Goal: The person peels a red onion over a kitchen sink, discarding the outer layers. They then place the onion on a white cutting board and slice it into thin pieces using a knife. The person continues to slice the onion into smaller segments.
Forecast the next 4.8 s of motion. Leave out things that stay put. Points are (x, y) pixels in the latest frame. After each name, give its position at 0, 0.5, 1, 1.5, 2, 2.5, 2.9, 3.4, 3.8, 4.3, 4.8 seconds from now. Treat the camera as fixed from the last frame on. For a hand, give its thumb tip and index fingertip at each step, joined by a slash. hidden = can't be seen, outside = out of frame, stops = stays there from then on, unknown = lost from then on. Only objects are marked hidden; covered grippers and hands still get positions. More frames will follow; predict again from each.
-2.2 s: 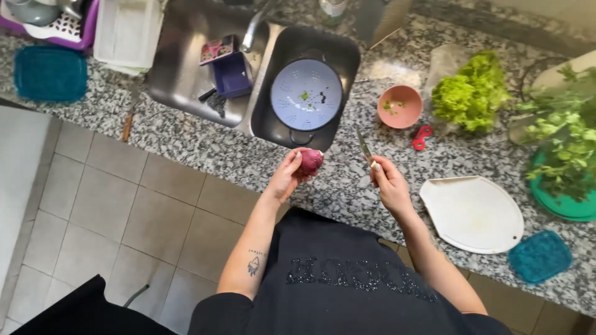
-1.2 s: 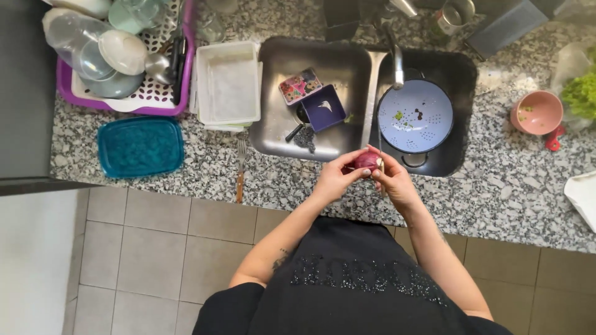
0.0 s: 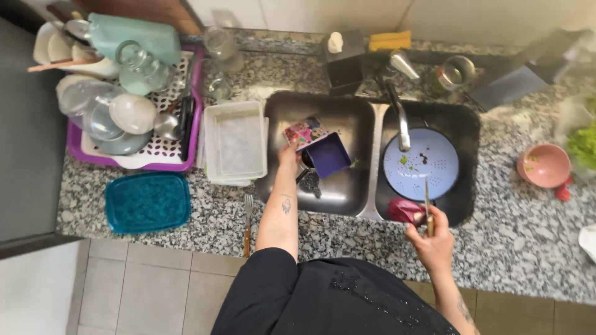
red onion: (405, 211) (375, 198) (327, 157) (318, 149) (288, 108) (344, 150) (354, 159) (370, 180) (383, 198) (351, 184) (341, 181)
knife with pale handle: (427, 205) (396, 203) (341, 149) (329, 134) (285, 100) (357, 160) (375, 155) (391, 180) (407, 204) (388, 190) (359, 183)
square purple container: (328, 154) (322, 148) (323, 152) (325, 149) (314, 147) (283, 71) stops
colorful patterned lid: (304, 132) (334, 158) (331, 146) (318, 114) (283, 70) hidden hidden hidden hidden hidden hidden
steel wool scourer: (310, 183) (310, 183) (310, 183) (310, 183) (310, 183) (310, 183) (310, 183) (314, 181) (276, 178) stops
left hand: (297, 138)/(294, 142) (324, 169)/(303, 160) (312, 152)/(311, 153) (325, 152)/(311, 148) (308, 155)/(290, 145) (269, 89)/(265, 97) (271, 97)/(276, 107) (318, 198)/(313, 191) (303, 181)/(303, 178) (359, 200)/(360, 184) (324, 173)/(336, 170)
right hand: (408, 228)/(427, 211) (379, 209)/(388, 189) (333, 158)/(339, 153) (328, 158)/(331, 132) (298, 116)/(298, 90) (352, 162)/(355, 136) (362, 171)/(368, 147) (379, 193)/(391, 169) (387, 212)/(400, 189) (360, 199)/(373, 183) (359, 199)/(365, 201)

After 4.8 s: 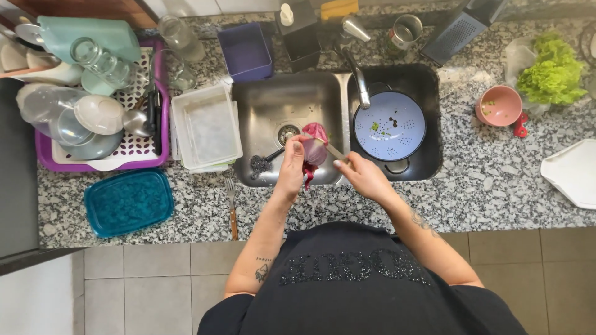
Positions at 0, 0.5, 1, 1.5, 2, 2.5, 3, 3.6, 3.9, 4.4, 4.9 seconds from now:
red onion: (314, 149) (320, 162) (282, 152) (297, 144) (309, 147) (303, 168) (312, 168) (592, 179) outside outside outside
knife with pale handle: (333, 151) (332, 156) (324, 128) (311, 150) (325, 135) (328, 154) (471, 176) outside outside outside outside
red onion peel: hidden (327, 137) (326, 142) (315, 143) (303, 144) (292, 144) stops
left hand: (296, 142)/(308, 140) (314, 151)/(320, 147) (264, 143)/(282, 140) (285, 146)/(290, 131) (297, 150)/(305, 136) (316, 179)/(297, 155) (319, 180)/(312, 157) (591, 194)/(594, 170) outside outside (593, 179)/outside
right hand: (334, 164)/(342, 167) (334, 153)/(330, 162) (330, 147)/(335, 129) (308, 167)/(320, 154) (320, 154)/(326, 152) (330, 177)/(336, 156) (398, 186)/(395, 174) outside outside outside outside

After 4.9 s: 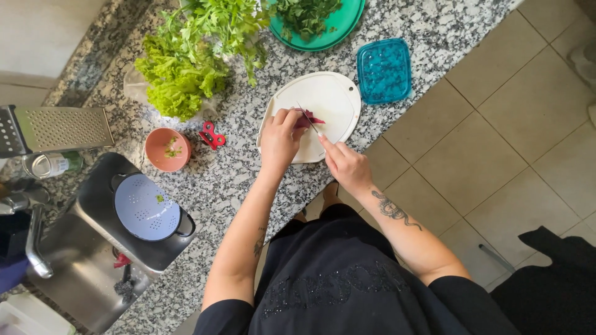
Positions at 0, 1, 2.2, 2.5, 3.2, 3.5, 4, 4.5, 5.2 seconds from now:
red onion: (301, 120) (300, 121) (297, 126) (298, 124) (298, 122) (299, 122) (292, 134) (298, 137) (288, 137)
knife with pale handle: (313, 127) (313, 131) (313, 132) (312, 132) (310, 127) (314, 134) (334, 111) (332, 101) (327, 107)
left hand: (305, 131)/(300, 116) (304, 130)/(298, 117) (304, 136)/(296, 116) (305, 135)/(298, 117) (304, 138)/(295, 117) (304, 138)/(294, 117) (296, 141)/(289, 124) (287, 140)/(282, 133) (291, 140)/(283, 123)
right hand: (329, 152)/(318, 138) (324, 147)/(314, 133) (328, 157)/(319, 143) (326, 156)/(316, 141) (321, 148)/(311, 136) (327, 156)/(317, 144) (336, 132)/(330, 147) (304, 137)/(325, 130) (297, 148)/(321, 134)

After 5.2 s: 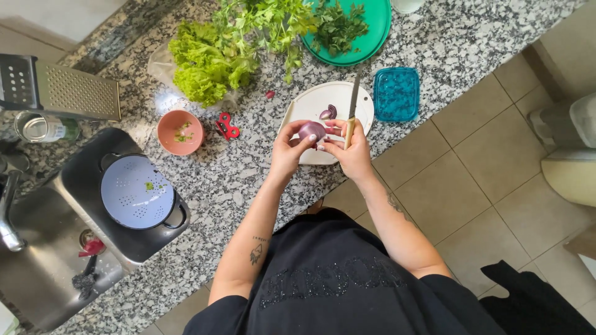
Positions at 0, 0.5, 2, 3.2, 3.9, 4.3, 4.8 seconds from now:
red onion: (311, 132) (271, 146) outside outside outside outside outside
knife with pale handle: (353, 110) (337, 79) outside outside outside outside outside
left hand: (315, 135)/(307, 119) (271, 148)/(264, 141) outside outside outside outside outside
right hand: (319, 143)/(343, 134) (327, 116)/(335, 109) outside outside outside outside outside

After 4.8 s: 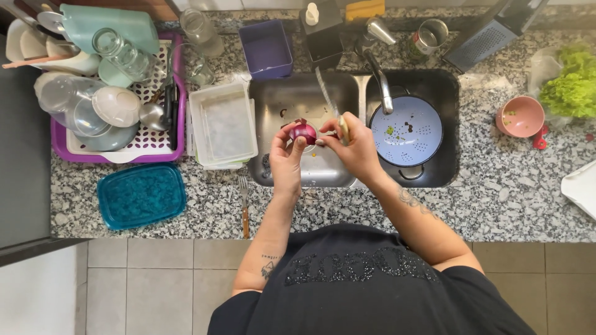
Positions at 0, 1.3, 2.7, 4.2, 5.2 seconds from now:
red onion: (303, 136) (300, 139) (303, 139) (303, 143) (292, 148)
knife with pale handle: (334, 109) (333, 109) (349, 113) (380, 106) (340, 98)
left hand: (303, 138)/(293, 125) (293, 138)/(291, 129) (297, 137)/(296, 129) (295, 142)/(294, 118) (283, 146)/(284, 121)
right hand: (319, 138)/(341, 138) (317, 137)/(335, 141) (316, 142)/(343, 145) (339, 117)/(365, 126) (327, 124)/(348, 126)

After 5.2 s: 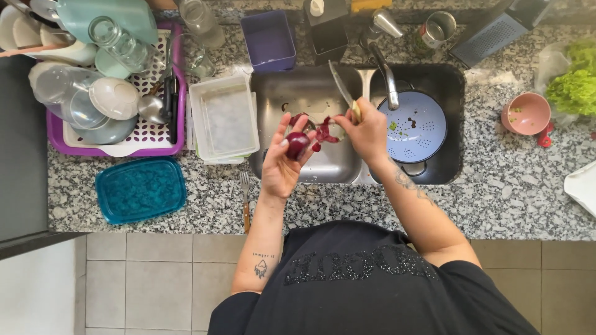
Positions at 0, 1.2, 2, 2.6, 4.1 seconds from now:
red onion: (297, 144) (350, 115) (384, 105) (318, 136) outside
knife with pale handle: (346, 93) (363, 15) (357, 15) (419, 47) outside
left hand: (288, 142)/(289, 116) (338, 111)/(352, 112) (390, 120)/(380, 104) (308, 129)/(310, 129) outside
right hand: (332, 119)/(354, 122) (379, 41)/(391, 17) (388, 34)/(388, 12) (423, 71)/(435, 77) outside

